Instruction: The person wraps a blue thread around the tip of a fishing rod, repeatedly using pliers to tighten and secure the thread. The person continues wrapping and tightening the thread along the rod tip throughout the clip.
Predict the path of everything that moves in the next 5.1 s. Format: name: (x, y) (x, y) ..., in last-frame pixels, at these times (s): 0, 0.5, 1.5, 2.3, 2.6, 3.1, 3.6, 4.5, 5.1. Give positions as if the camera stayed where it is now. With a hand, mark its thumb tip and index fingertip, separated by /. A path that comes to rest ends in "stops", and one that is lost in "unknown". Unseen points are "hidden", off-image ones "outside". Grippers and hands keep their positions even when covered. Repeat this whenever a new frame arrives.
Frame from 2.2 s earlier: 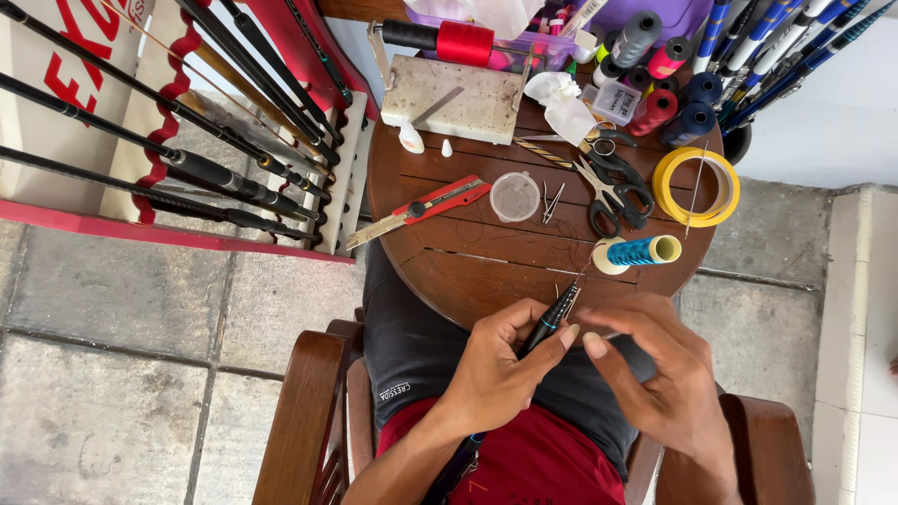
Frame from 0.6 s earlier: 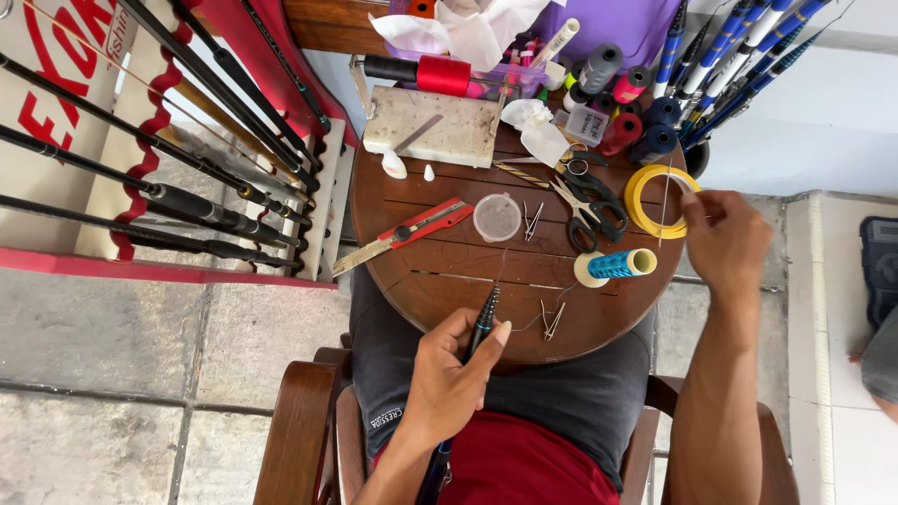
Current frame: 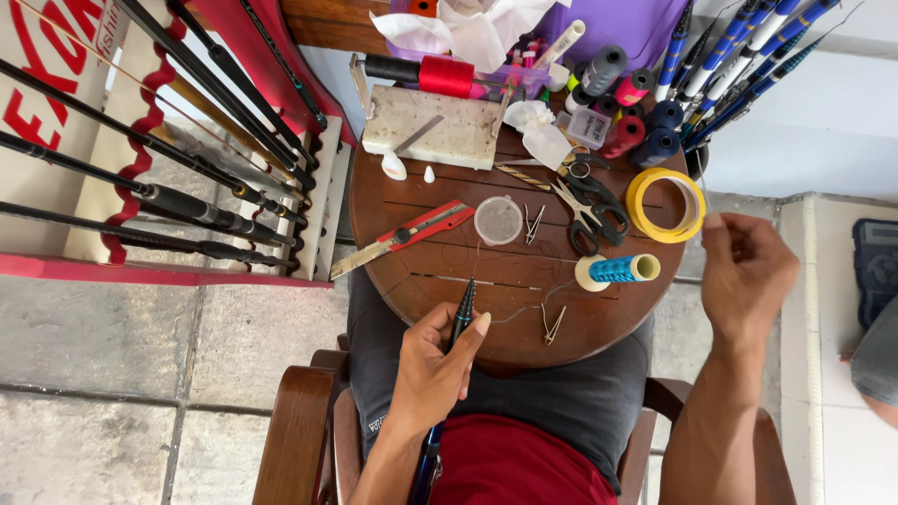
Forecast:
blue and black telescopic fishing rod: (442, 390) (442, 390) (445, 389) (446, 416) (445, 421) (447, 419) (450, 414) (463, 408) (468, 408)
thin metal applicator stick: (707, 209) (529, 267) (525, 262) (525, 370) (519, 378) (522, 373) (605, 369) (666, 206) (670, 210)
strand of blue thread: (512, 316) (506, 310) hidden hidden hidden hidden hidden (536, 338) (539, 338)
left hand: (484, 320)/(481, 335) (481, 314)/(485, 322) (488, 315)/(491, 319) (500, 343)/(494, 361) (501, 347)/(498, 361) (504, 347)/(496, 362) (505, 346)/(492, 367) (514, 339)/(507, 356) (521, 338)/(514, 348)
right hand: (713, 216)/(712, 217) (537, 269)/(541, 272) (533, 259)/(535, 262) (569, 379)/(574, 376) (562, 382)/(568, 379) (563, 379)/(569, 375) (630, 377)/(643, 365) (669, 194)/(682, 211) (542, 322)/(561, 313)

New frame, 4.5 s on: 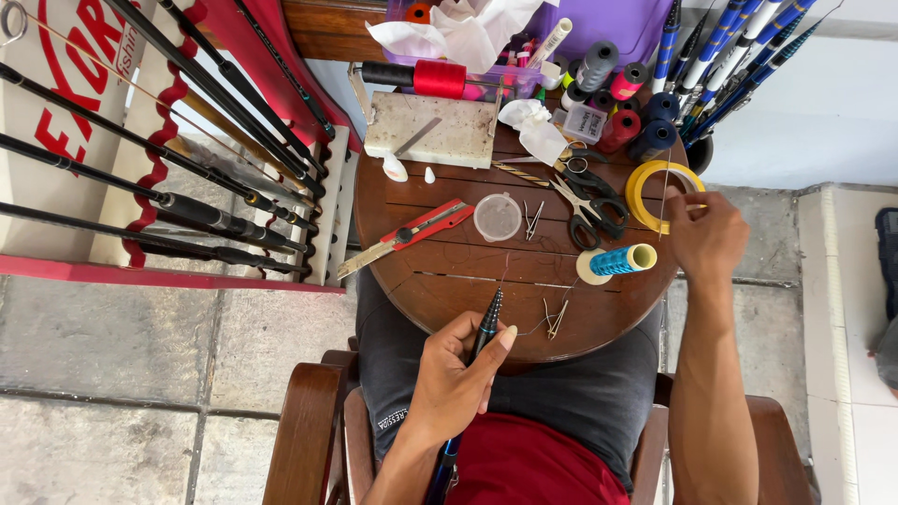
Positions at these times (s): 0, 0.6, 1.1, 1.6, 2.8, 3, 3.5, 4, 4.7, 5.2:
blue and black telescopic fishing rod: (462, 398) (467, 399) (475, 407) (479, 409) (484, 415) (482, 416) (481, 415) (482, 411) (459, 399) (469, 409)
metal nail clipper: (554, 318) (554, 318) (549, 316) (570, 333) (564, 360) (562, 363) (554, 358) (550, 355) (562, 327) (559, 321)
strand of blue thread: (532, 330) (535, 330) (536, 318) (539, 318) (570, 318) (570, 318) (571, 316) (569, 316) (536, 325) (534, 325)
left hand: (510, 331)/(503, 348) (517, 330)/(511, 340) (517, 337)/(509, 323) (495, 321)/(511, 319) (545, 362)/(541, 362) (545, 369)/(553, 352) (544, 370)/(551, 355) (543, 368)/(546, 359) (515, 337)/(512, 340) (529, 345)/(526, 348)
right hand: (668, 188)/(683, 205) (544, 318)/(563, 309) (545, 321)/(556, 323) (567, 335)/(572, 348) (562, 386)/(593, 358) (558, 387)/(591, 360) (560, 387)/(588, 360) (559, 382)/(585, 360) (557, 312)/(571, 322) (558, 354)/(565, 333)

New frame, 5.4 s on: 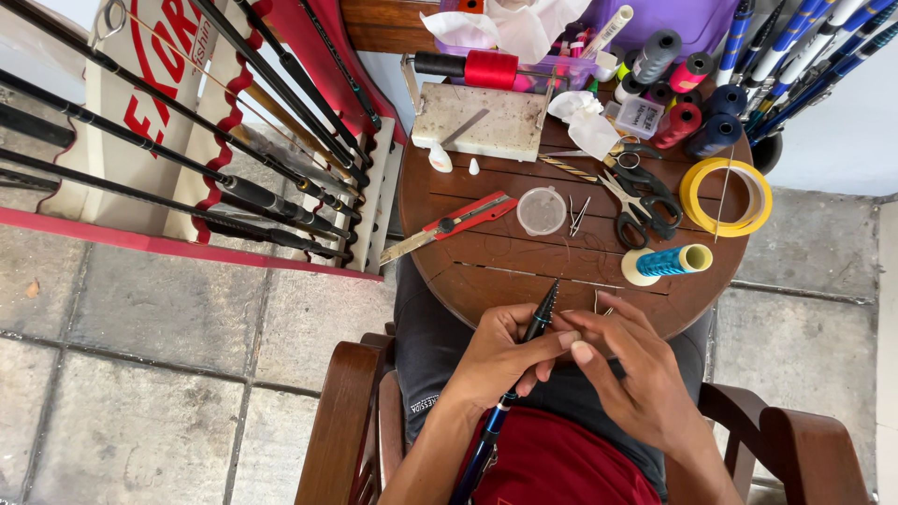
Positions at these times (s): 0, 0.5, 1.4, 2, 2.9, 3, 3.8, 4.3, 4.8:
blue and black telescopic fishing rod: (509, 394) (510, 392) (527, 394) (529, 394) (546, 382) (544, 384) (532, 396) (527, 405) (543, 386)
left hand: (578, 334)/(576, 339) (534, 291)/(562, 326) (524, 297)/(574, 344) (571, 362)/(555, 368) (572, 400)/(550, 386) (577, 366)/(560, 351) (560, 359)/(542, 373) (545, 408)/(537, 387) (569, 365)/(561, 352)
right hand: (581, 350)/(572, 318) (599, 327)/(599, 328) (573, 324)/(567, 332) (575, 325)/(568, 327) (603, 301)/(597, 306) (596, 304)/(587, 309) (573, 322)/(567, 327) (580, 326)/(570, 329) (662, 280)/(650, 286)

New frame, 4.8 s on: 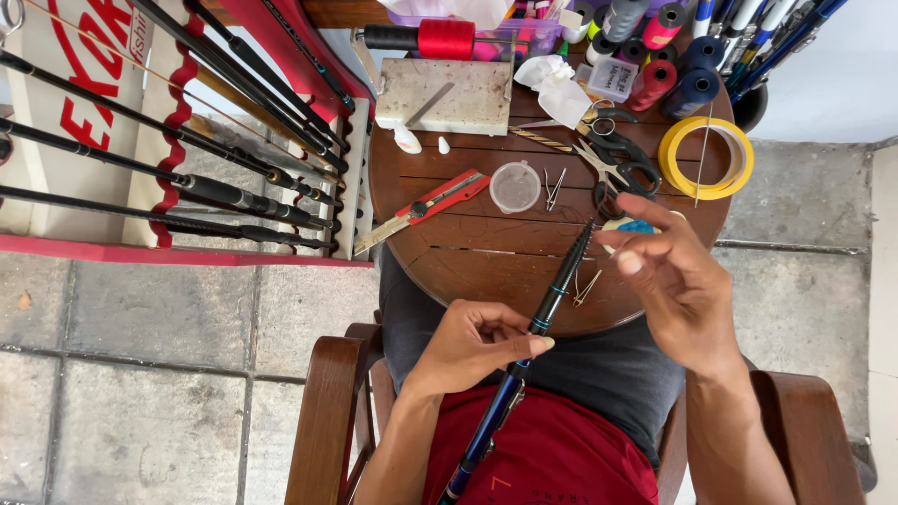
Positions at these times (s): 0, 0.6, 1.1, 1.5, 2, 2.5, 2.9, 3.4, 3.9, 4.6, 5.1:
blue and black telescopic fishing rod: (518, 369) (524, 362) (522, 365) (519, 367) (519, 374) (520, 374) (522, 372) (496, 369) (488, 382) (484, 384) (492, 388)
strand of blue thread: hidden hidden hidden hidden hidden hidden hidden hidden hidden (609, 288) (551, 312)
left hand: (542, 346)/(535, 333) (553, 337)/(543, 327) (553, 321)/(553, 319) (552, 325)/(550, 288) (551, 332)/(556, 299) (539, 357)/(547, 330) (569, 341)/(562, 320) (542, 297)/(533, 296) (523, 310)/(525, 309) (529, 314)/(527, 297) (538, 326)/(532, 296)
right hand: (627, 254)/(615, 261) (572, 276)/(565, 283) (564, 290)/(562, 304) (575, 284)/(565, 294) (566, 280)/(557, 294) (573, 276)/(561, 279) (570, 270)/(577, 300) (686, 200)/(661, 214) unknown

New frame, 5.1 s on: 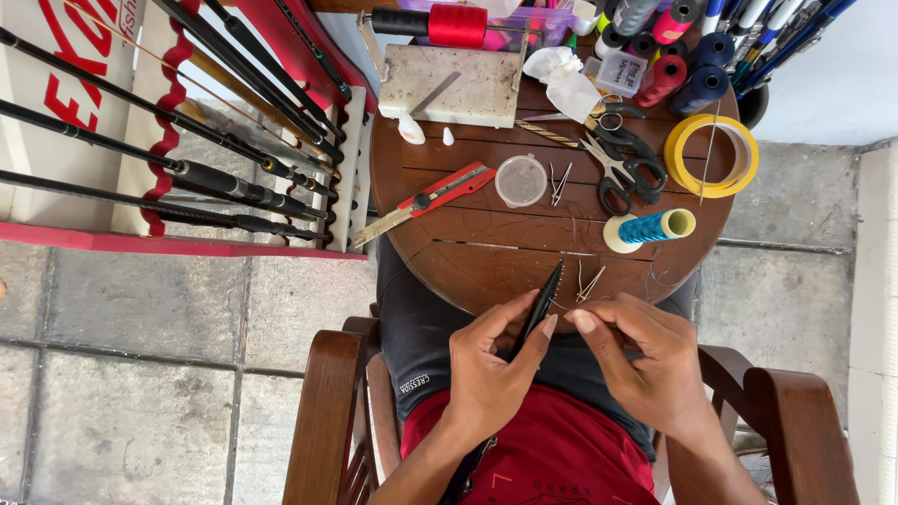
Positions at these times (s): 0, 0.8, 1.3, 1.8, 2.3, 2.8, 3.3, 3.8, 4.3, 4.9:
blue and black telescopic fishing rod: (501, 384) (508, 386) (507, 387) (507, 388) (510, 390) (495, 384) (494, 376) (468, 369) (459, 367) (459, 366)
thin metal applicator stick: (710, 151) (710, 151) (710, 151) (710, 151) (710, 151) (710, 151) (710, 151) (710, 151) (713, 147) (572, 225)
strand of blue thread: (563, 309) (563, 313) (562, 312) (571, 314) (571, 318) (548, 317) (537, 346) (541, 294) (529, 292) (528, 293)
left hand: (549, 322)/(542, 291) (551, 330)/(548, 296) (549, 331)/(545, 297) (554, 337)/(546, 301) (559, 346)/(550, 305) (550, 337)/(528, 291) (533, 319)/(526, 285) (498, 312)/(483, 278) (488, 307)/(474, 273) (490, 305)/(479, 275)
right hand: (579, 319)/(576, 322) (572, 317)/(570, 318) (570, 318)/(572, 325) (587, 321)/(588, 332) (585, 322)/(586, 330) (553, 344)/(559, 346) (538, 358)/(552, 365) (764, 164)/(758, 167) (707, 152)/(710, 156) (565, 223)/(570, 227)

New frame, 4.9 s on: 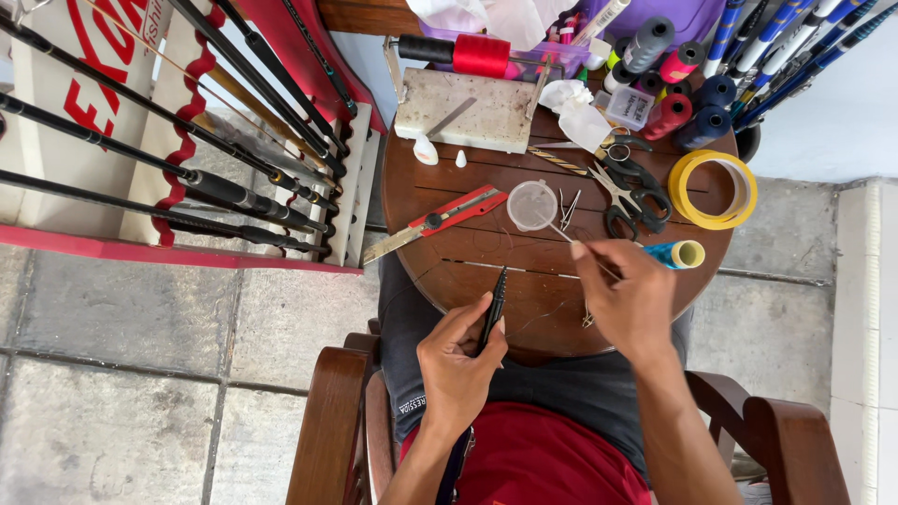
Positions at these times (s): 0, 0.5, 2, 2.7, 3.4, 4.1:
blue and black telescopic fishing rod: (470, 387) (471, 389) (479, 409) (481, 410) stops
thin metal applicator stick: (585, 251) (574, 251) (586, 366) (589, 365) (746, 200) (713, 188)
strand of blue thread: (540, 316) (530, 316) (549, 327) (552, 328) stops
left hand: (502, 326)/(492, 296) (502, 325)/(494, 296) (515, 350)/(506, 320) (518, 352)/(509, 320) (519, 352)/(512, 320) (524, 350)/(515, 313)
right hand: (579, 249)/(582, 252) (567, 242)/(573, 253) (595, 367)/(595, 372) (597, 367)/(599, 373) (745, 200)/(748, 208) (771, 185)/(773, 200)

